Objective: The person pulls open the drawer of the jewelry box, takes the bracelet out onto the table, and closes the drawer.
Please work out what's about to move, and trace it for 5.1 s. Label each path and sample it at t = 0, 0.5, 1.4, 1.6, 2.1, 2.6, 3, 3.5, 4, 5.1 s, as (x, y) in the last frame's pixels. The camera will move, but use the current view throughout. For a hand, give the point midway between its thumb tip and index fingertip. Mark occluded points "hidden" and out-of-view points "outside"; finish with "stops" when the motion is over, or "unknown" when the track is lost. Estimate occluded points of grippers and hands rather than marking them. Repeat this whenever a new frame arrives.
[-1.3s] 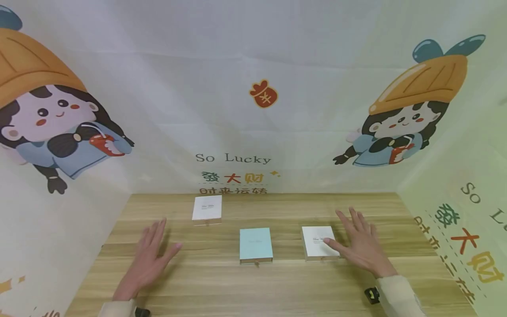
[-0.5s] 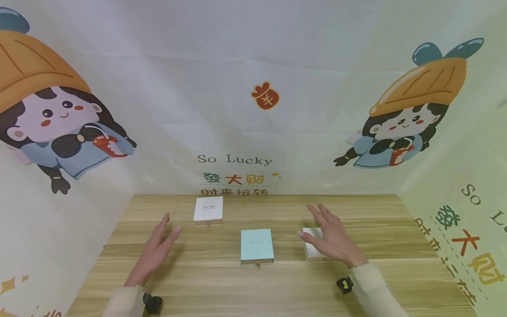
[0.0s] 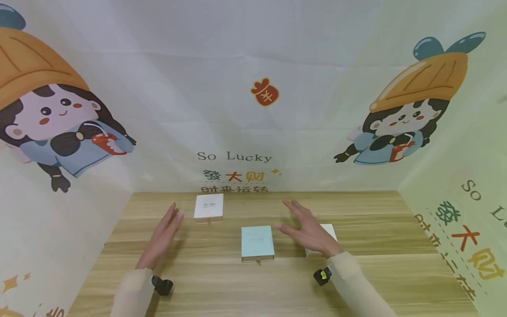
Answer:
left hand: (177, 203) (183, 191) (199, 194) (199, 195) (199, 195) (199, 195) (199, 195) (199, 195) (197, 198) (193, 216)
right hand: (273, 209) (259, 204) (240, 201) (236, 201) (226, 201) (220, 201) (214, 204) (217, 204) stops

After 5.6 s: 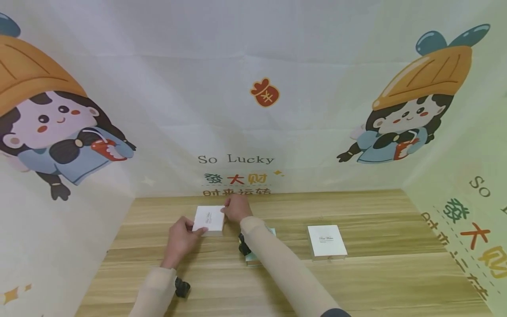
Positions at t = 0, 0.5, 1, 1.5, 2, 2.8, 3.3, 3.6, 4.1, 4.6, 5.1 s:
left hand: (198, 224) (198, 217) (211, 212) (215, 216) stops
right hand: (220, 205) (221, 206) (220, 211) (221, 216) (223, 217) (229, 214) (231, 214) (233, 214) (235, 214) (238, 214) (241, 214)

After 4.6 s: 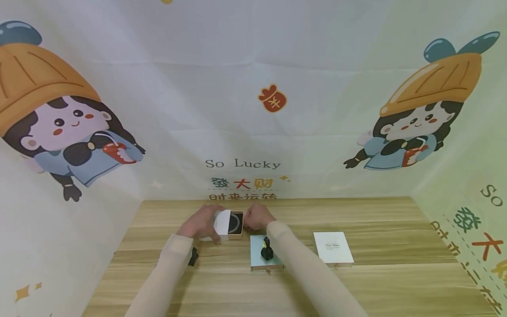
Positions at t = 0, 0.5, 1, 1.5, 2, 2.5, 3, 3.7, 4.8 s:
pale bangle bracelet: (233, 223) (234, 223) (236, 223) (239, 223) (241, 222) (245, 224) (243, 223) stops
right hand: (244, 218) (247, 218) (249, 219) (251, 219) (255, 217) (256, 219) (255, 219) (243, 207) (232, 218)

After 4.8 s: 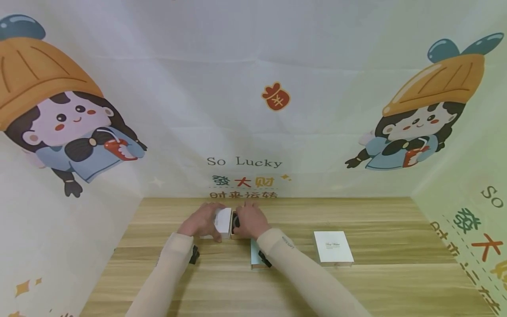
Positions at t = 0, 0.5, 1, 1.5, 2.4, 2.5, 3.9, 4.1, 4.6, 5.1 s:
pale bangle bracelet: (241, 221) (241, 221) (240, 220) (241, 218) (242, 218) (241, 221) (222, 313) stops
right hand: (232, 217) (233, 218) (232, 218) (231, 216) (230, 214) (229, 217) (208, 309) (208, 310) (209, 310) (207, 305)

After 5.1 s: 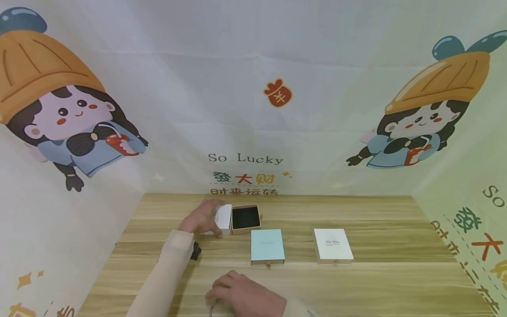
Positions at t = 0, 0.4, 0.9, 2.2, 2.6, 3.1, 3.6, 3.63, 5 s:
right hand: (207, 300) (206, 281) (226, 236) (256, 199) (257, 210) (255, 214) (254, 216) stops

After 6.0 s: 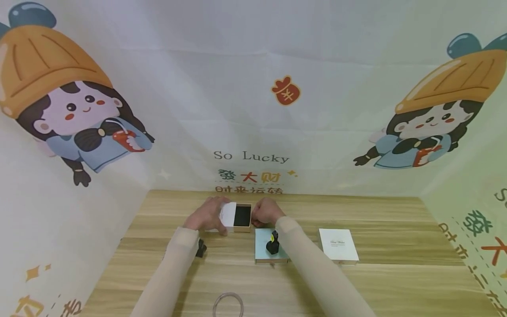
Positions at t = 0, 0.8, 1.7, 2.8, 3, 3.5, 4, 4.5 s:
left hand: (225, 213) (225, 212) (224, 213) (218, 205) (209, 208) (206, 215) stops
right hand: (249, 214) (243, 213) (234, 214) (230, 201) (228, 202) (228, 205) (228, 206) (234, 211)

